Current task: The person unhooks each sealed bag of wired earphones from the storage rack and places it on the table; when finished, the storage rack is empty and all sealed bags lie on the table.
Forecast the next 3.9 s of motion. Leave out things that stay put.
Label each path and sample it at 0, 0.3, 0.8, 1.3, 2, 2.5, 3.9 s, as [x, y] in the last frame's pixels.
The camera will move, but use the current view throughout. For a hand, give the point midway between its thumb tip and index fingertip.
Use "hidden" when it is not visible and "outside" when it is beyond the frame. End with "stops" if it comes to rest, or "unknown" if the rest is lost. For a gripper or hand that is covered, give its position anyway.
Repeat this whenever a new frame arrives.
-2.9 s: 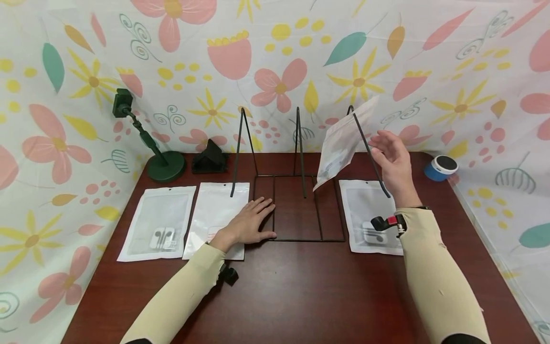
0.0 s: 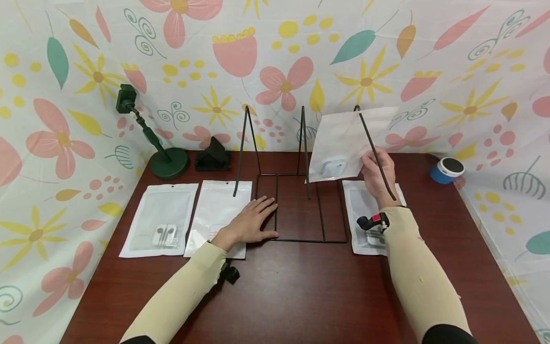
white sealed bag of pale blue earphones: [348, 145] [350, 145] [353, 148] [357, 155] [359, 159] [361, 162] [369, 172]
right hand: [374, 154] [377, 156] [382, 161] [387, 167] [389, 172] [392, 177] [401, 187]

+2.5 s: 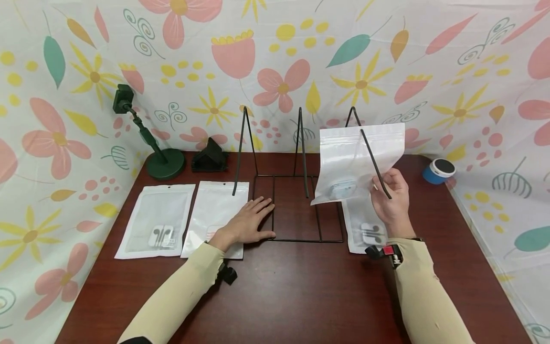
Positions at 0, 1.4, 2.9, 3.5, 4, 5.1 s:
white sealed bag of pale blue earphones: [357, 162] [364, 172] [370, 185] [374, 190] [376, 195] [378, 204]
right hand: [387, 177] [395, 187] [400, 198] [404, 202] [404, 206] [406, 211]

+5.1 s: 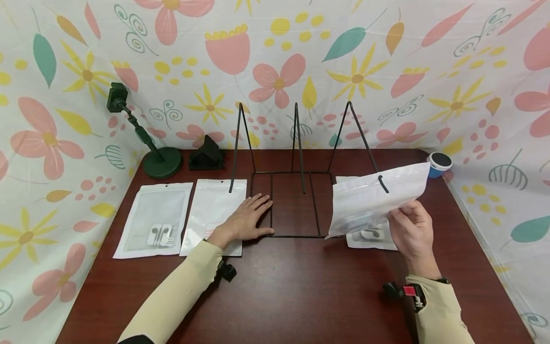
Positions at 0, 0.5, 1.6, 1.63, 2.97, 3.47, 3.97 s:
white sealed bag of pale blue earphones: [376, 199] [377, 201] [379, 207] [379, 207] [394, 219] [413, 218] [431, 216]
right hand: [404, 205] [405, 208] [407, 214] [407, 214] [422, 222] unknown

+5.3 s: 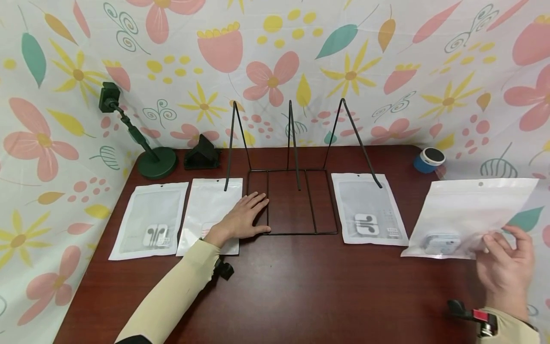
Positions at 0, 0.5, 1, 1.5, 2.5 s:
white sealed bag of pale blue earphones: [466, 218] [464, 219] [453, 215] [443, 215] hidden
right hand: [501, 230] [500, 230] [493, 225] [482, 222] unknown

